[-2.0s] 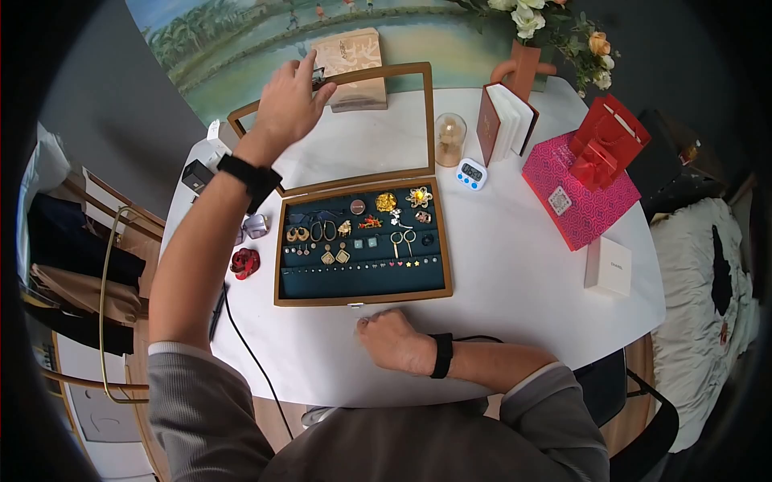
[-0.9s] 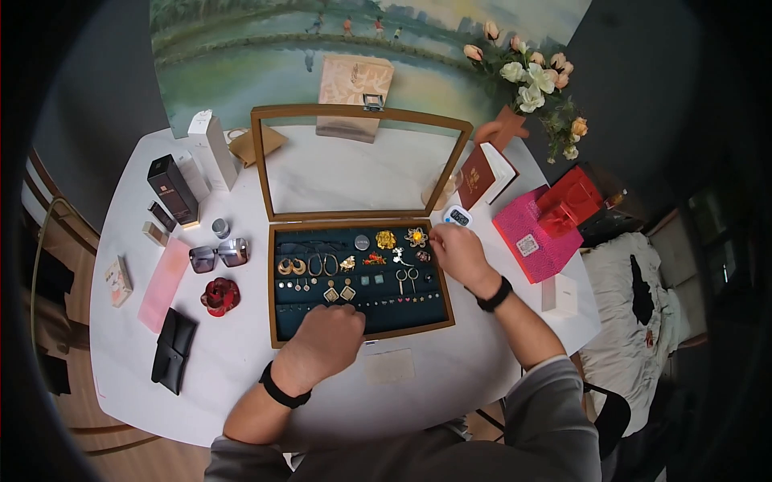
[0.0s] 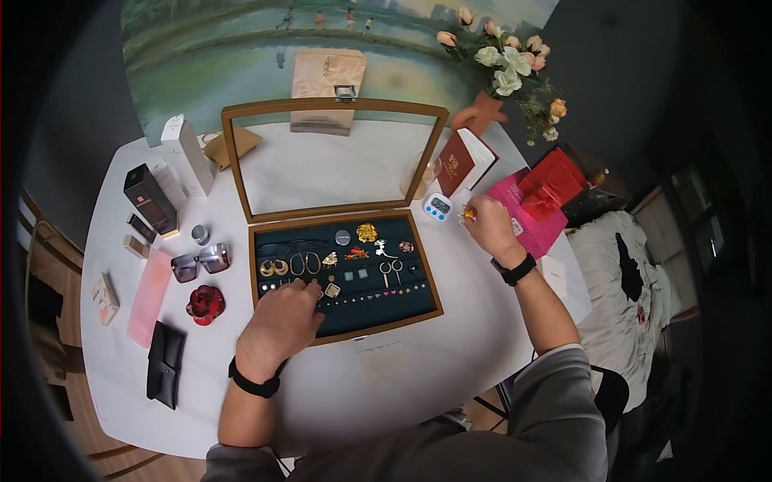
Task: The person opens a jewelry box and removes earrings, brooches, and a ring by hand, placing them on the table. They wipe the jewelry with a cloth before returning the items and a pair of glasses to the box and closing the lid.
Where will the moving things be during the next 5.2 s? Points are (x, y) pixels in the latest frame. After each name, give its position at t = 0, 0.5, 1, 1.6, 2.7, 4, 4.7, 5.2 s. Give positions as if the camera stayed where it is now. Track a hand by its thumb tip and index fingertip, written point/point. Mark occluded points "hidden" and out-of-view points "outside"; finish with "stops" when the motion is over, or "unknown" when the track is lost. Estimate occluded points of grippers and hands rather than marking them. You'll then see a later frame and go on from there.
sunburst brooch with yellow gem: (468, 214) (468, 238) stops
round gold flower brooch: (365, 233) (365, 233) (365, 233) (361, 228) (451, 235) stops
round silver brooch: (343, 237) (343, 237) (343, 237) (343, 237) (341, 237) (438, 231) stops
thin-framed eyeglasses: (289, 246) (289, 246) (289, 246) (289, 246) (289, 246) (289, 246) (279, 244) (301, 213)
right hand: (468, 217)/(469, 211) (472, 240)/(469, 236) (396, 232)/(393, 221) (362, 237)/(365, 222) (342, 242)/(346, 231) (322, 245)/(319, 236) (297, 238)/(295, 239) (322, 216)/(326, 215)

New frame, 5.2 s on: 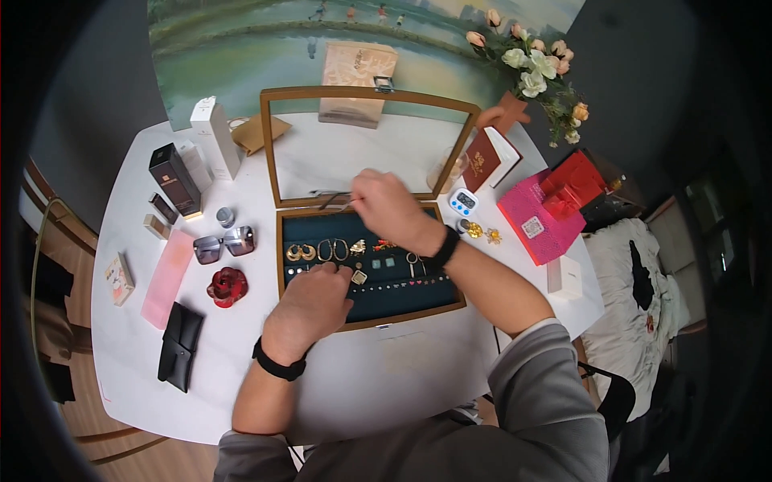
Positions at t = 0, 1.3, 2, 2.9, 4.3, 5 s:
thin-framed eyeglasses: (334, 199) (507, 228) (504, 224) (511, 239) stops
left hand: (347, 305)/(347, 277) (351, 308)/(352, 281) (332, 288)/(332, 268) (421, 266)/(420, 243) (377, 245)/(382, 236) (409, 241)/(413, 238)
right hand: (354, 202)/(359, 202) (515, 240)/(516, 239) (491, 237)/(496, 237) (473, 218)/(473, 215) (426, 243)/(424, 245) (443, 245)/(447, 246)

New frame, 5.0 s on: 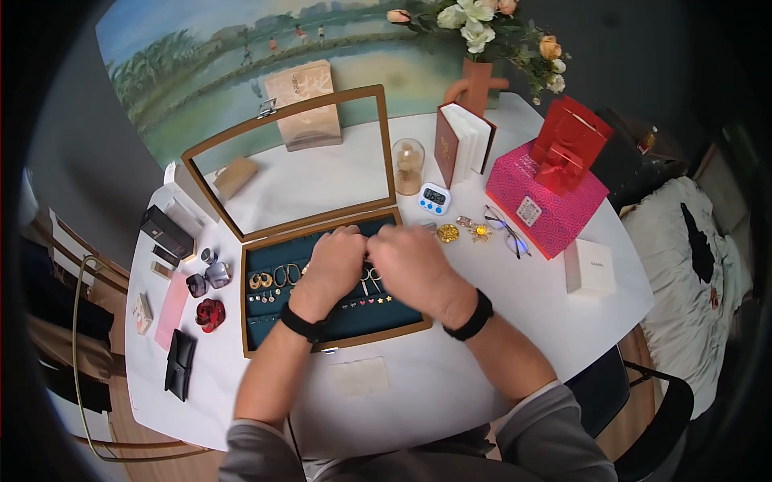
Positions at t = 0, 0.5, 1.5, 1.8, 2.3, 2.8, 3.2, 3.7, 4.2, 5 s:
white and silver flower brooch: (368, 257) (375, 260) (373, 260) (388, 248) (416, 225) (477, 251) (475, 259) (466, 248) stops
red and gold brooch: (335, 263) (335, 263) (335, 263) (335, 263) (335, 263) hidden hidden hidden (338, 262) (450, 255)
left hand: (357, 257)/(362, 252) (366, 260)/(363, 259) (359, 265)/(361, 259) (331, 237)/(334, 233) (405, 232)/(405, 225) (468, 254)/(471, 249) (463, 257)/(461, 254) (441, 230)/(441, 225) (335, 262)/(342, 251) (439, 258)/(444, 249)
right hand: (373, 256)/(380, 258) (426, 315)/(429, 307) (424, 330)/(434, 328) (424, 329)/(432, 328) (427, 329)/(432, 327) (430, 328)/(434, 326) (428, 328)/(430, 326) (428, 332)/(431, 327) stops

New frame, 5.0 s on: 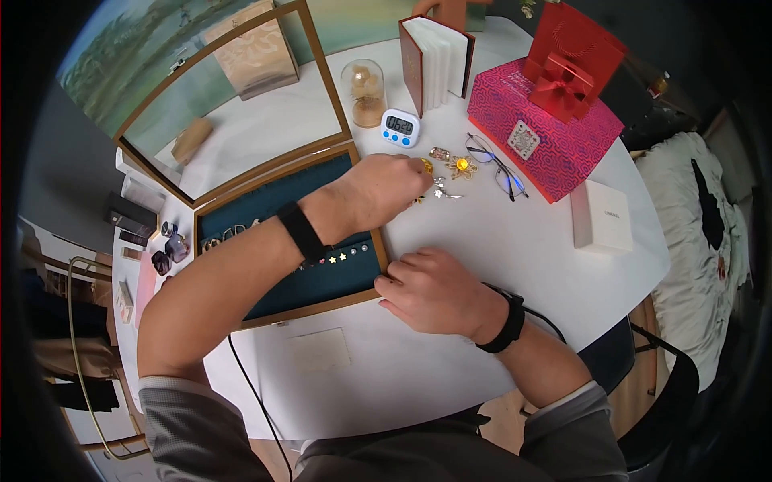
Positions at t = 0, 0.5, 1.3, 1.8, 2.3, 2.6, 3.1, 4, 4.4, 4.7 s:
small pale gold brooch: hidden hidden (283, 204) (394, 192) stops
pair of oval hoop earrings: (234, 240) (234, 240) (234, 240) (234, 240) (234, 240) (234, 240) (234, 240) (355, 193) (400, 194) (428, 195)
left hand: (406, 202)/(412, 190) (341, 160)/(344, 152) (278, 202)/(278, 197) (385, 179)/(389, 177) (293, 156)/(296, 151) (226, 226)/(231, 213) (228, 244)/(235, 237) (336, 199)/(336, 189) (468, 196)/(467, 194) (469, 193)/(469, 192)

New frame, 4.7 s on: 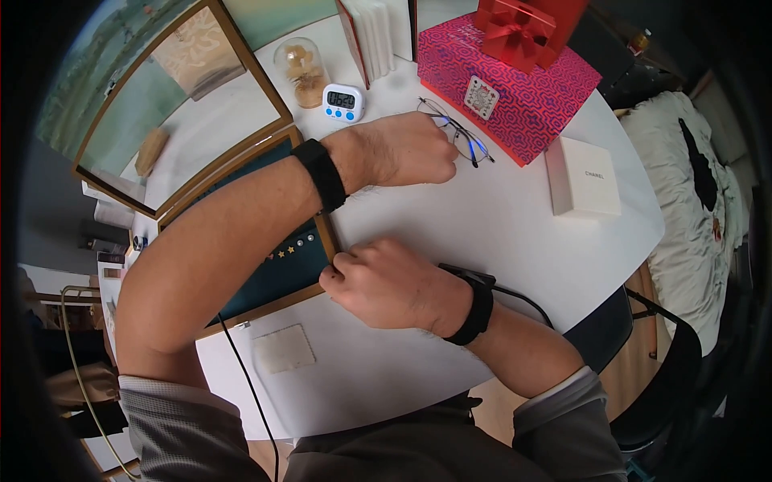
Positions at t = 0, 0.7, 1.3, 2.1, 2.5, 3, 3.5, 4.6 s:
pair of oval hoop earrings: (371, 171) (437, 167) stops
pair of chunky gold hoop earrings: hidden hidden (178, 257) (185, 252) (195, 214) (379, 201) (373, 202) (362, 198)
left hand: (423, 163)/(423, 162) (224, 170)/(235, 158) (175, 265)/(171, 249) (178, 249)/(177, 243) (184, 215)/(185, 212) (364, 190)/(362, 186) (350, 192)/(353, 189) (335, 217)/(337, 210)
right hand: (350, 287)/(349, 280) (344, 293)/(348, 286) (341, 297)/(337, 278) (342, 296)/(338, 278) (343, 296)/(347, 283) (392, 192)/(397, 192) (400, 215)/(391, 212) (380, 228)/(374, 191)

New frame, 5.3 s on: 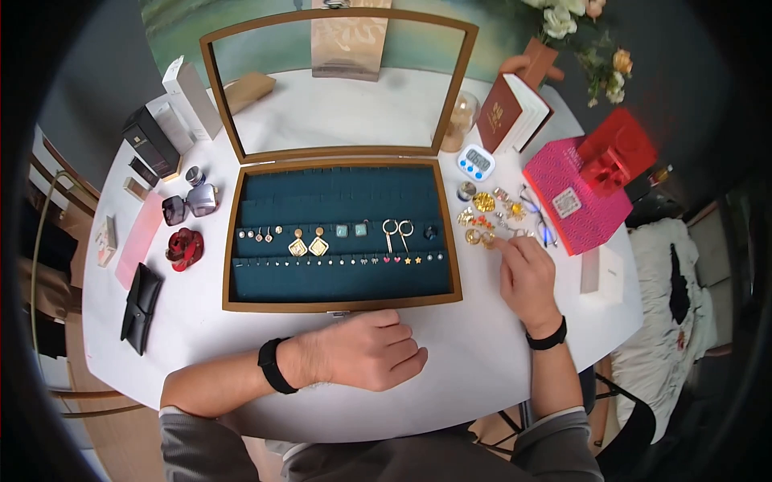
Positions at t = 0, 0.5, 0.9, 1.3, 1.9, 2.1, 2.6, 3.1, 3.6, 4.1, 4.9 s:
dark ring with blue stone: (431, 231) (430, 232) (438, 223) (506, 235) hidden hidden hidden hidden hidden hidden (497, 240)
pair of hoop earrings with dangling bars: (398, 231) (398, 231) (398, 231) (398, 231) (398, 231) (398, 231) (394, 231) (394, 229) (399, 229) (405, 217) (513, 259)
left hand: (405, 354)/(416, 350) (383, 351)/(390, 346) (385, 351)/(381, 350) (383, 348)/(378, 349) (382, 347)/(375, 349) (384, 347)/(376, 349) (387, 349)/(376, 351) (387, 349)/(377, 350) (387, 348)/(376, 350) (386, 349)/(375, 351) (379, 349)/(371, 351)
right hand: (510, 261)/(499, 241) (434, 241)/(432, 228) (441, 231)/(438, 219) (510, 240)/(507, 231) (438, 230)/(433, 222) (409, 224)/(400, 217) (404, 227)/(392, 226) (399, 219)/(389, 212) (396, 219)/(397, 220) (408, 210)/(411, 213) (523, 255)/(524, 257)

